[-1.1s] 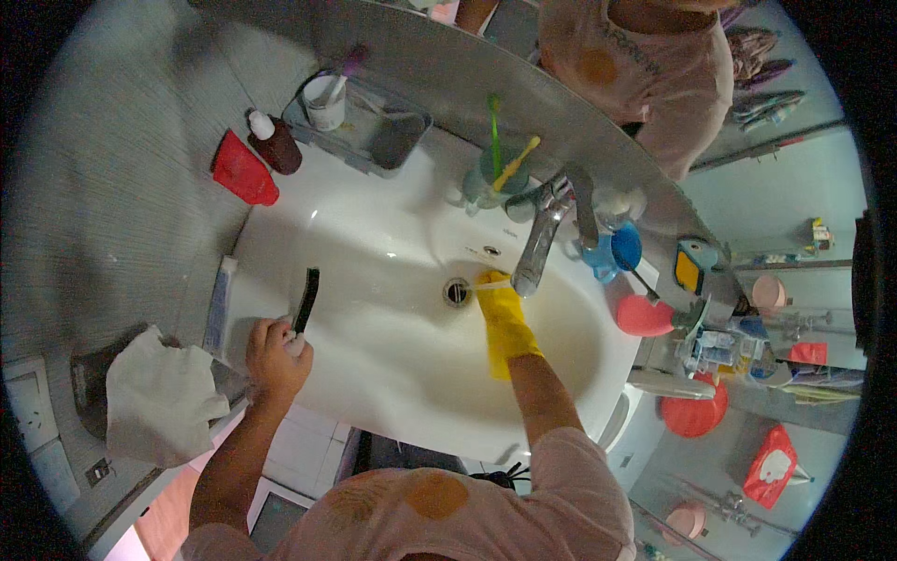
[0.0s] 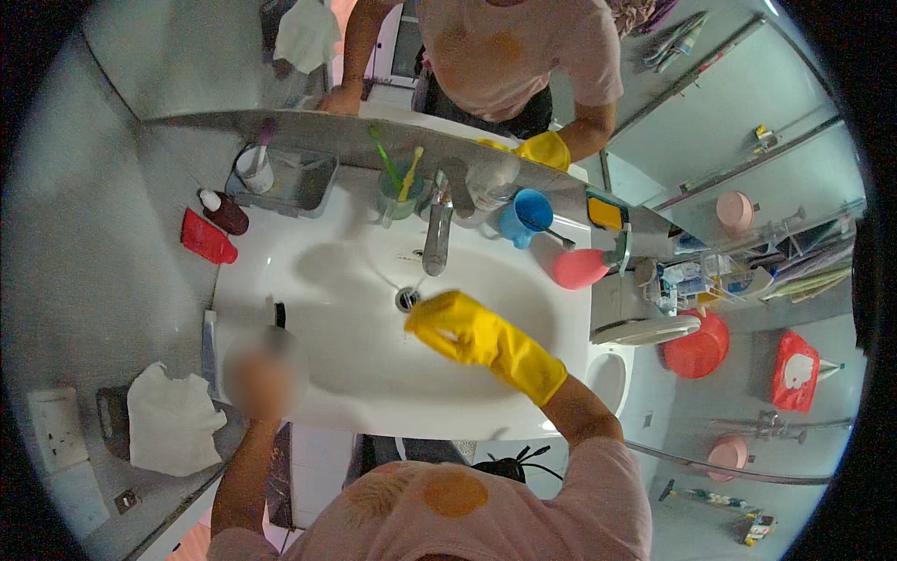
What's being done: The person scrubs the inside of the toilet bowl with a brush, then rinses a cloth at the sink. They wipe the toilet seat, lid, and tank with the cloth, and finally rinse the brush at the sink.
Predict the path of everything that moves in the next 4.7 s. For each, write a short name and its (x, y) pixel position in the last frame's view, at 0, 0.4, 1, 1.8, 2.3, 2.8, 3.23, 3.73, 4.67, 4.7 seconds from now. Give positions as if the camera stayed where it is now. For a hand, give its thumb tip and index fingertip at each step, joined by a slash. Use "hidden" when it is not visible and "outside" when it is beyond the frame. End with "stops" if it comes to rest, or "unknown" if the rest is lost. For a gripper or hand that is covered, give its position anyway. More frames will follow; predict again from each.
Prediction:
black narrow cleaning brush: (280, 323) (276, 328) (422, 369) (496, 413) (489, 415) (501, 420) (495, 419) (503, 417) (389, 385) (391, 389)
pale pink cloth: hidden hidden (382, 392) (431, 219) (410, 278) (408, 200) (439, 208) (392, 272) (353, 401) (357, 402)
yellow rubber glove: (484, 341) (463, 341) (535, 407) (583, 467) (579, 469) (576, 482) (571, 483) (574, 488) (491, 465) (496, 464)
chrome faucet lever: (454, 185) (454, 185) (454, 185) (454, 185) (454, 185) (444, 185) (442, 194) (440, 204) stops
left hand: (277, 364)/(265, 353) (276, 367)/(264, 359) (360, 345)/(373, 350) (433, 240)/(440, 219) (406, 266)/(414, 244) (448, 163)/(449, 151) (440, 203)/(446, 191) (416, 259)/(434, 209) (343, 350)/(363, 342) (338, 350)/(361, 346)
right hand: (422, 329)/(415, 324) (399, 329)/(391, 322) (470, 384)/(455, 369) (543, 449)/(523, 429) (537, 450)/(516, 430) (539, 457)/(519, 439) (536, 457)/(517, 440) (539, 459)/(520, 438) (449, 429)/(430, 421) (453, 428)/(436, 418)

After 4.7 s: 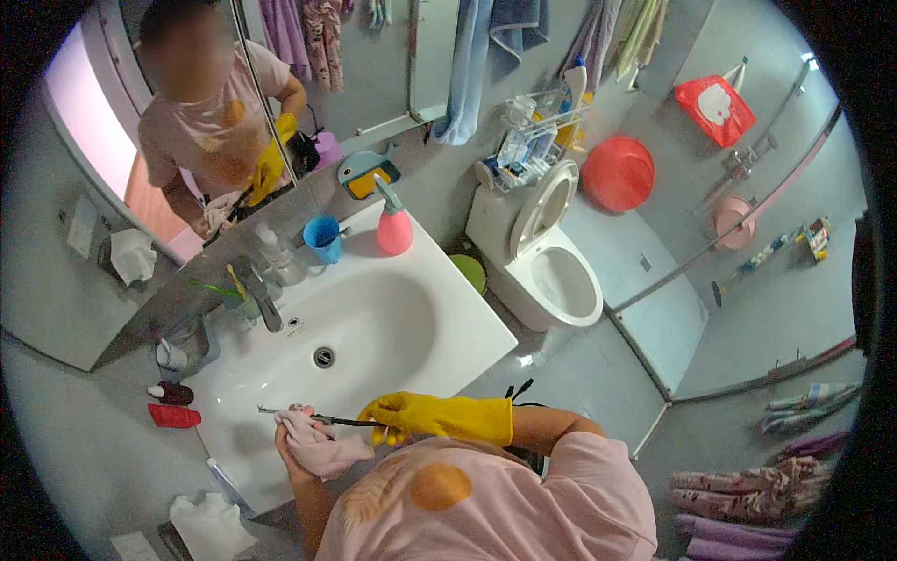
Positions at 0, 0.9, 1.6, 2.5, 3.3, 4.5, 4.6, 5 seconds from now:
black narrow cleaning brush: (322, 419) (398, 551) outside outside hidden outside outside outside
pale pink cloth: (322, 446) (416, 557) outside outside outside outside outside outside
yellow rubber glove: (442, 418) (443, 411) outside outside outside outside outside outside
left hand: (280, 419)/(295, 407) outside outside outside outside outside outside outside
right hand: (373, 415)/(363, 417) (408, 452)/(396, 446) outside outside outside outside outside outside

